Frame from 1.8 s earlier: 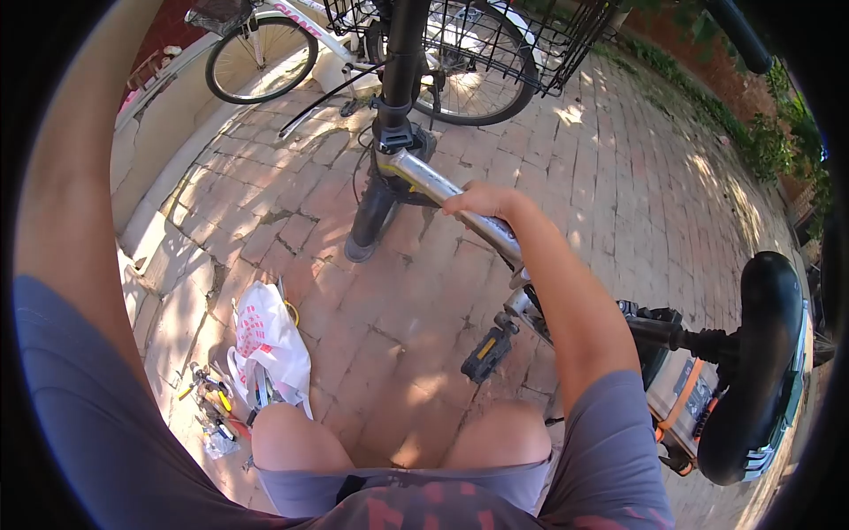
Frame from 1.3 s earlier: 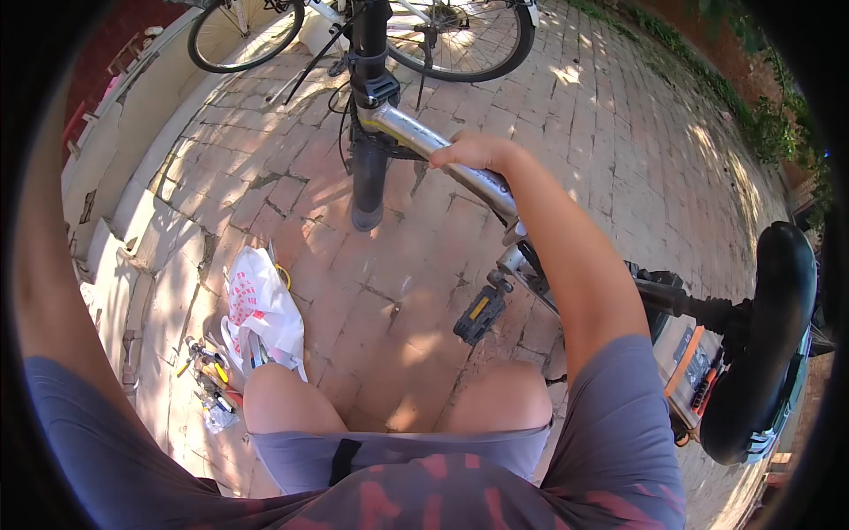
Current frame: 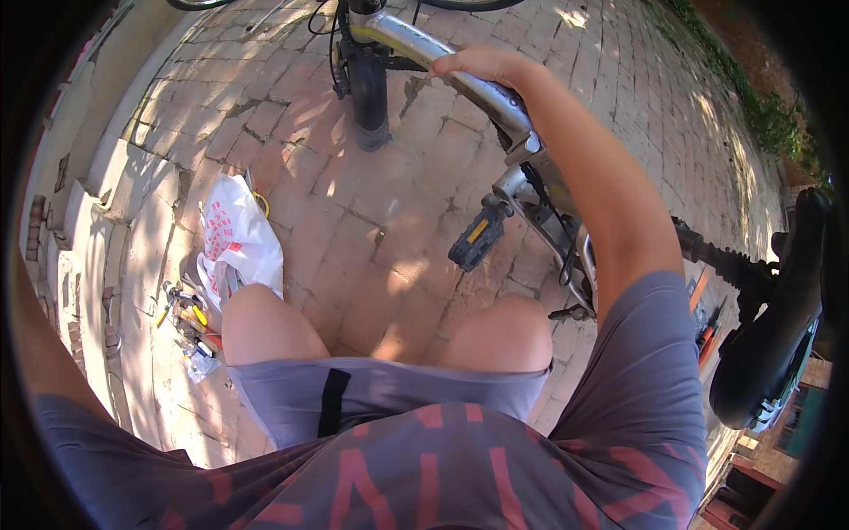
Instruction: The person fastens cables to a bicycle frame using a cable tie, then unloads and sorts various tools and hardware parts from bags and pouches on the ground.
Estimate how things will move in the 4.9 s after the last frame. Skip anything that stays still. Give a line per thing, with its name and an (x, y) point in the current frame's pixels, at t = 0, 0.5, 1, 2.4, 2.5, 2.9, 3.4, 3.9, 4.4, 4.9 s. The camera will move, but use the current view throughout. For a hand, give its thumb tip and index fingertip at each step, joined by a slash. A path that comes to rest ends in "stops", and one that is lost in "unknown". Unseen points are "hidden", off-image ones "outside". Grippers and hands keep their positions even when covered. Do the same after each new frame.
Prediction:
white tote bag with red print: (239, 238) (239, 238) (239, 238) (246, 238) (244, 241) (239, 229) (248, 231) (242, 233) (169, 285) (176, 293)
silver folding bicycle: (515, 130) hidden hidden hidden hidden hidden (485, 90) (492, 98) (511, 113) (501, 125)

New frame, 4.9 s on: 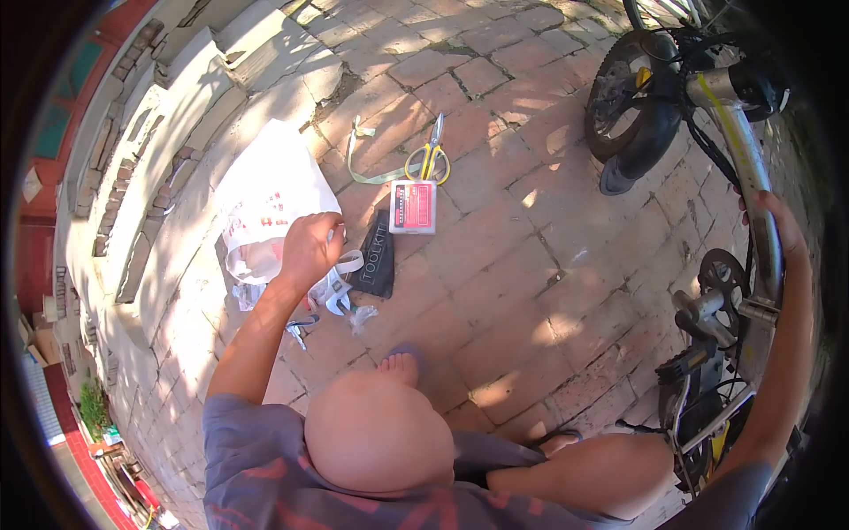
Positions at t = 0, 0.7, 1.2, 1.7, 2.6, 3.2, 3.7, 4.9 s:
white tote bag with red print: (272, 196) (272, 196) (272, 196) (318, 178) (325, 174) stops
black toolkit pouch: (375, 254) (384, 283) (411, 257) stops
clear plastic bag of cable ties: (247, 295) (247, 295) (247, 295) (247, 295) (281, 231) (557, 297) (567, 293) (537, 323)
black cable tie: hidden hidden hidden hidden (313, 233) (548, 330) (552, 342) hidden
silver folding bicycle: (765, 285) (763, 284) (744, 288) (770, 197) (765, 271) (766, 284) stops
left hand: (336, 233)/(333, 220) (372, 293)/(368, 269) (320, 303)/(308, 297) (346, 230)/(334, 211) (265, 256)/(282, 256) (536, 302)/(538, 298) (542, 294)/(547, 294) (531, 317)/(528, 318)
right hand: (758, 192)/(740, 191) (755, 191)/(742, 194) (738, 259)/(731, 255) (691, 296)/(687, 292) (763, 190)/(741, 189) (757, 200)/(742, 193) (760, 189)/(767, 187) (547, 327)/(552, 328)

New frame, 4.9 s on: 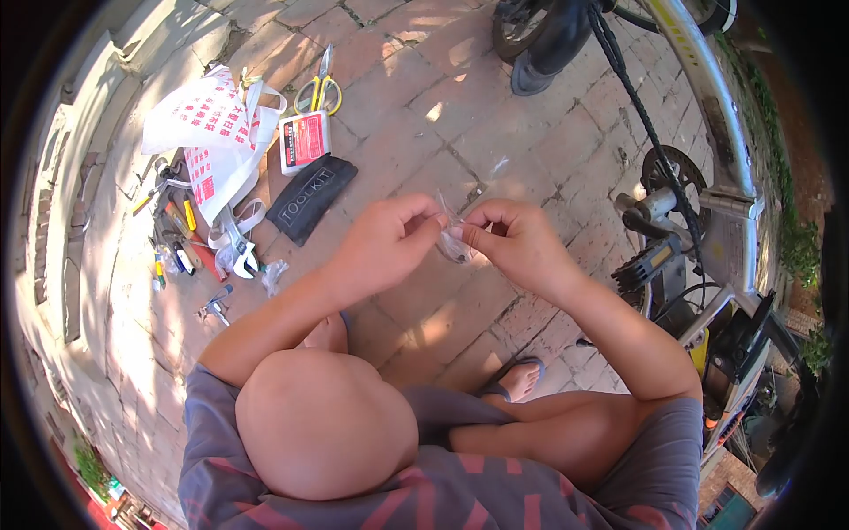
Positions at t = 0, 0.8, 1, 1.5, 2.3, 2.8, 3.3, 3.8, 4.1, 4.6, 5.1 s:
clear plastic bag of cable ties: (452, 236) (449, 187) (447, 185) (437, 178) (366, 239) stops
black cable tie: hidden (429, 219) (422, 212) (422, 198) (521, 89) (717, 86) (707, 75) (697, 73) (700, 73) (708, 75) (719, 77)
left hand: (437, 223)/(435, 227) (392, 172)/(399, 175) (394, 172)/(402, 180) (382, 179)/(388, 187) (389, 152)/(372, 95) (669, 103)/(668, 113) (658, 87)/(668, 90) (700, 78)/(718, 87) (703, 68)/(725, 87) (715, 81)/(738, 98) (726, 106)/(713, 100)
right hand: (462, 234)/(470, 235) (454, 209)/(444, 195) (453, 222)/(448, 214) (462, 204)/(460, 201) (611, 147)/(609, 142) (757, 86)/(750, 93) (735, 83)/(725, 90) (721, 81)/(710, 83) (715, 81)/(717, 86) (721, 79)/(716, 86) (723, 78)/(717, 79)

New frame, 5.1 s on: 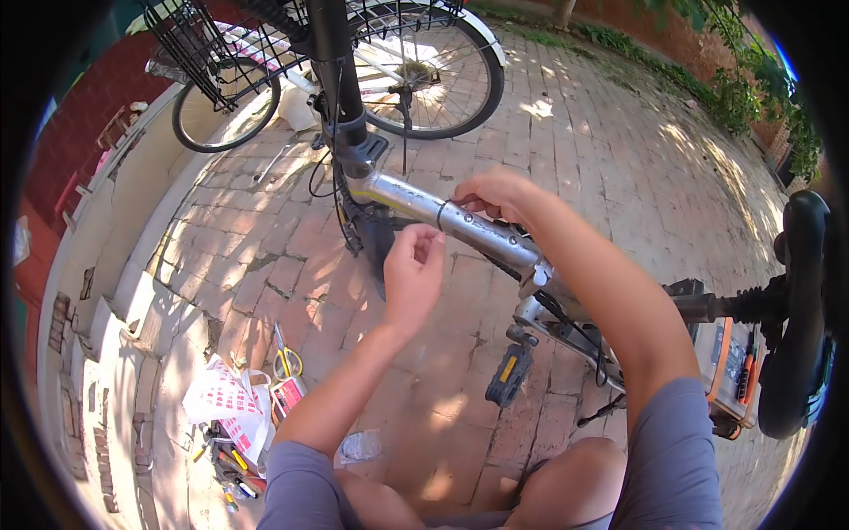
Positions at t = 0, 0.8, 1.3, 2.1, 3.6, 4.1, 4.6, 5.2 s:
clear plastic bag of cable ties: (359, 445) (359, 445) (359, 445) (346, 442) (333, 449) (325, 452) (328, 458) (321, 444)
black cable tie: (442, 209) (451, 197) (372, 346) (381, 435) (361, 461) (355, 467) (335, 457) hidden
left hand: (446, 240)/(442, 242) (443, 201)/(440, 205) (324, 303)/(337, 295) (372, 447)/(364, 445) (340, 463)/(337, 459) (338, 463)/(332, 456) (328, 453)/(328, 453) (331, 463)/(328, 458)
right hand: (455, 194)/(455, 198) (463, 203)/(456, 204) (375, 304)/(388, 300) (389, 447)/(396, 444) (349, 448)/(350, 450) (340, 447)/(344, 447) (338, 463)/(334, 456) (336, 442)/(339, 438)

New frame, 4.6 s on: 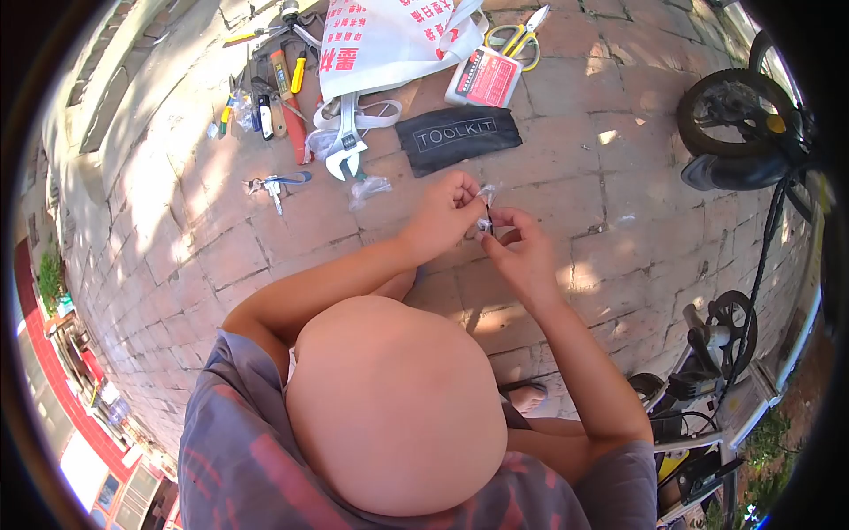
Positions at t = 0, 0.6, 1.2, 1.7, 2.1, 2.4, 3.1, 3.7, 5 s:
clear plastic bag of cable ties: (484, 212) (508, 191) (472, 190) (455, 190) (461, 197) (469, 195) (463, 195) (461, 189) (451, 210)
left hand: (484, 203)/(480, 200) (496, 233)/(502, 224) (473, 219)/(475, 185) (440, 190)/(442, 182) (440, 190)/(447, 186) (439, 197)/(445, 192) (442, 199)/(449, 193) (435, 184)/(445, 188) (449, 185)/(443, 168)
right hand: (489, 231)/(489, 215) (514, 205)/(516, 200) (491, 195)/(493, 190) (497, 217)/(496, 201) (488, 226)/(484, 205) (497, 216)/(499, 208) (493, 208)/(494, 204) (488, 202)/(486, 200) (584, 143)/(590, 144)

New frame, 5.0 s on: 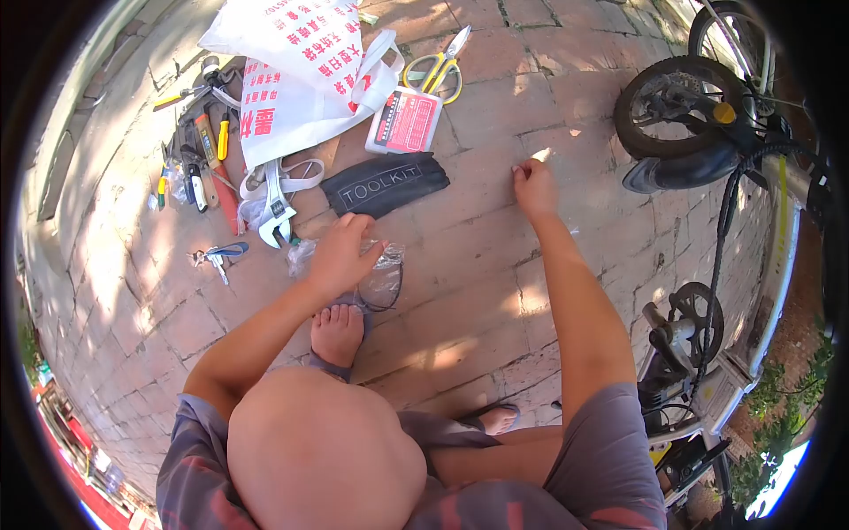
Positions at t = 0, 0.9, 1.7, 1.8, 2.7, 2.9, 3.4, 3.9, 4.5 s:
black toolkit pouch: (385, 184) (443, 225) (398, 243) (392, 246) (392, 248) (391, 247) (391, 246) (395, 245) (432, 241)
left hand: (379, 242)/(372, 225) (394, 246)/(401, 237) (400, 299)/(404, 287) (383, 290)/(389, 281) (404, 305)/(402, 306) (402, 297)/(402, 295) (400, 295)/(398, 296) (359, 232)/(357, 222) (409, 271)/(408, 265)
right hand: (516, 168)/(522, 168) (504, 197)/(500, 208) (431, 296)/(435, 295) (421, 294)/(427, 289) (411, 319)/(418, 307) (407, 312)/(414, 302) (413, 309)/(420, 307) (435, 302)/(442, 301) (475, 284)/(481, 280)

